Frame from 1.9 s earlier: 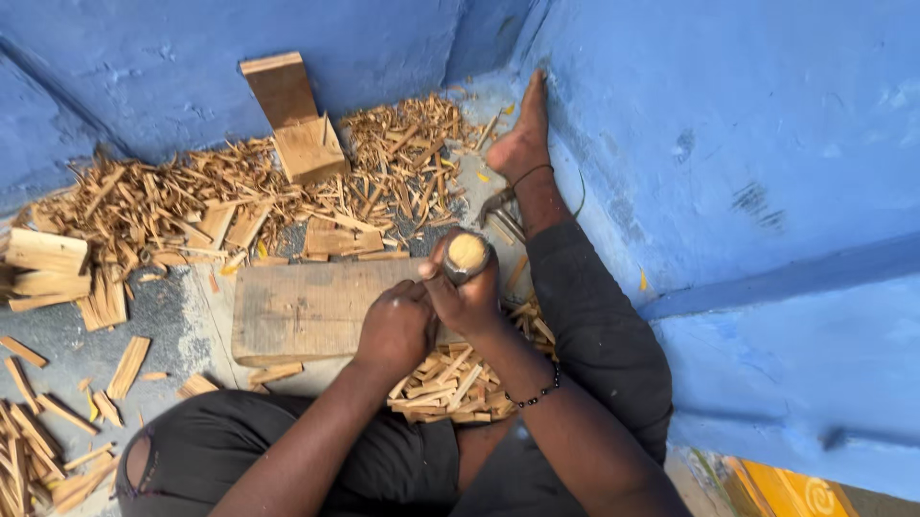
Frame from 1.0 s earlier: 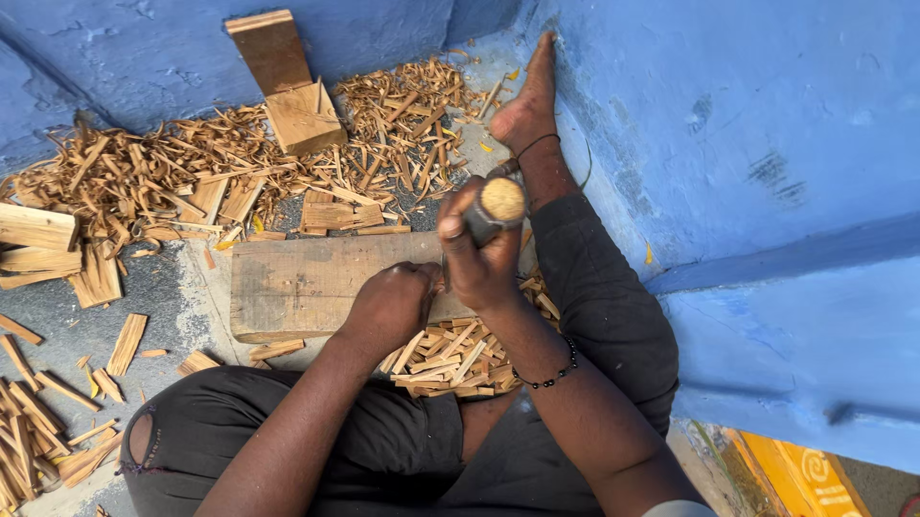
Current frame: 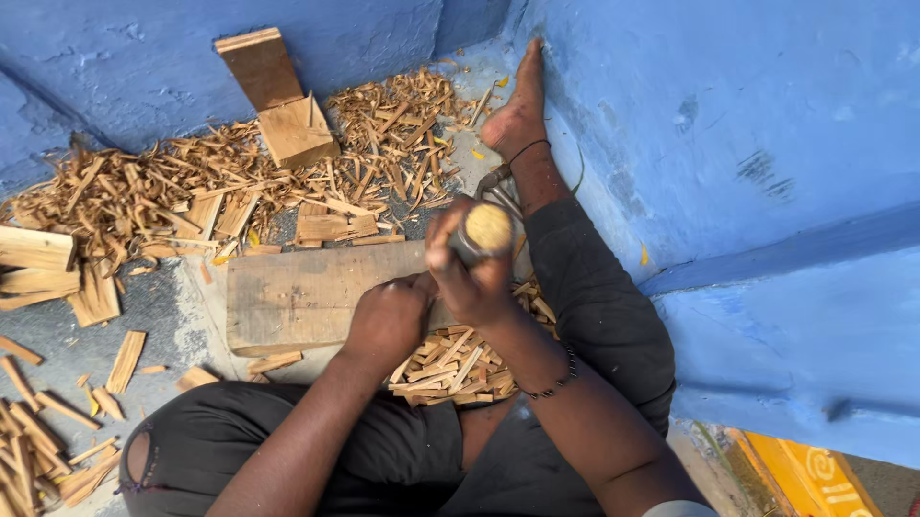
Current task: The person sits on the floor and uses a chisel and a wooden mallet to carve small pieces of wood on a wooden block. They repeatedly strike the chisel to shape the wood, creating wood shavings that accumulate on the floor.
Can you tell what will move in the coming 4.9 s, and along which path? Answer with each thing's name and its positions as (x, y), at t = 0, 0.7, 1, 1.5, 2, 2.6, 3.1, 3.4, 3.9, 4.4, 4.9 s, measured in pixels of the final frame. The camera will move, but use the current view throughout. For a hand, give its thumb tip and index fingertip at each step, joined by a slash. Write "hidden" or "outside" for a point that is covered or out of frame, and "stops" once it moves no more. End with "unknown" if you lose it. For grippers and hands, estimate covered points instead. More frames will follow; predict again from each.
chisel with round wooden-ended handle: (480, 237) (483, 257) (458, 241) (474, 230) (467, 223) (485, 241) (496, 254) (472, 246) (480, 253) (454, 249) (478, 227)
right hand: (430, 249)/(443, 243) (431, 269)/(442, 252) (414, 257)/(428, 250) (439, 231)/(446, 230) (424, 236)/(434, 231) (441, 264)/(446, 246) (447, 272)/(449, 248) (431, 264)/(435, 253) (438, 282)/(441, 259) (415, 257)/(426, 256) (440, 234)/(448, 236)

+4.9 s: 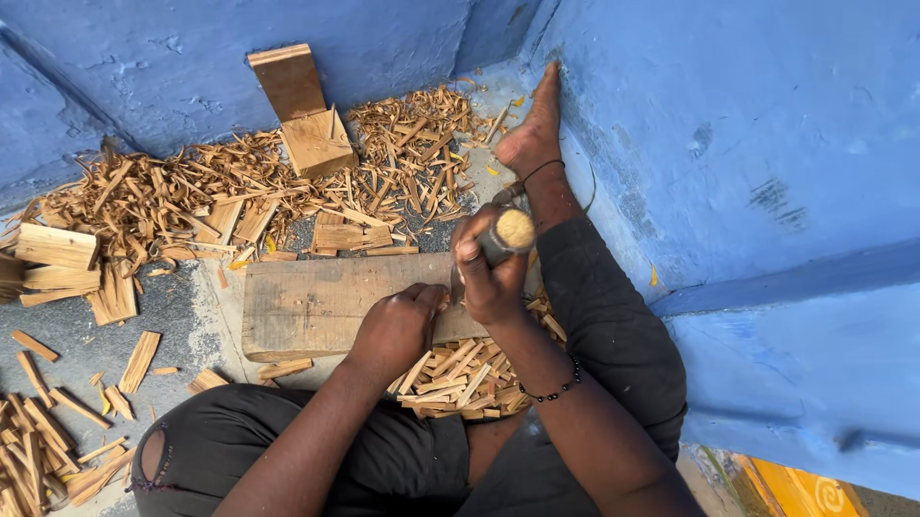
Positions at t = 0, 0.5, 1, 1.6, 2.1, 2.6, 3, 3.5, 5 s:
chisel with round wooden-ended handle: (499, 243) (493, 243) (501, 253) (496, 264) (499, 266) (504, 260) (506, 268) (506, 271) (476, 245)
right hand: (462, 248)/(468, 250) (449, 254)/(458, 251) (458, 268)/(465, 258) (456, 280)/(466, 264) (453, 272)/(463, 263) (463, 274)/(471, 263) (468, 285)/(473, 269) (461, 273)/(468, 259) (448, 244)/(456, 246)

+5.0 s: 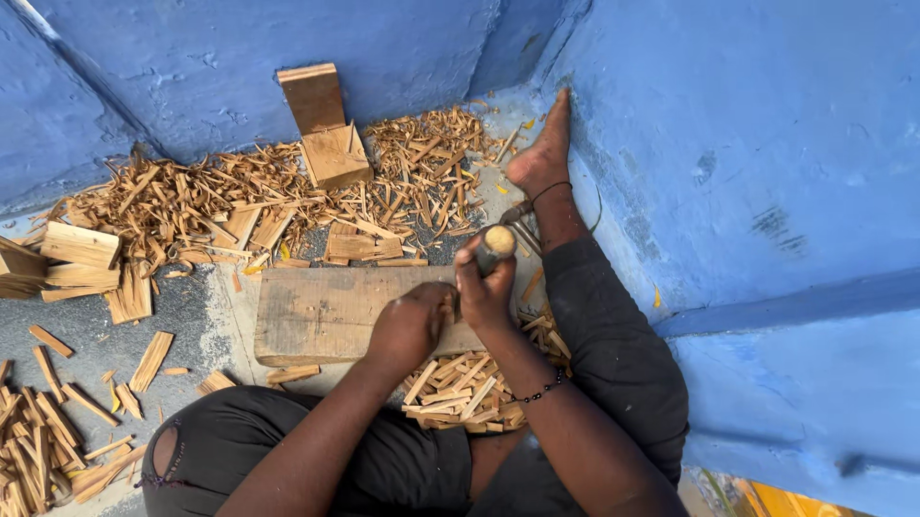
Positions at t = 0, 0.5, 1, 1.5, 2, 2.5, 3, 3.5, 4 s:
chisel with round wooden-ended handle: (489, 254) (527, 270) (512, 272) (502, 270) (500, 265) (519, 264) (509, 263) (500, 260) (484, 266)
small wood piece: hidden (427, 290) (418, 291) (436, 298) (442, 301) (448, 301) (444, 302) (443, 301) hidden
left hand: (443, 309)/(447, 294) (420, 284)/(426, 270) (408, 271)/(419, 261) (444, 306)/(447, 286) (447, 310)/(445, 293) (447, 306)/(447, 296) (444, 306)/(444, 296) stops
right hand: (462, 252)/(469, 255) (526, 246)/(526, 252) (494, 256)/(497, 263) (476, 262)/(481, 265) (477, 258)/(481, 260) (501, 252)/(503, 257) (492, 253)/(494, 257) (475, 259)/(477, 258) (455, 255)/(468, 254)

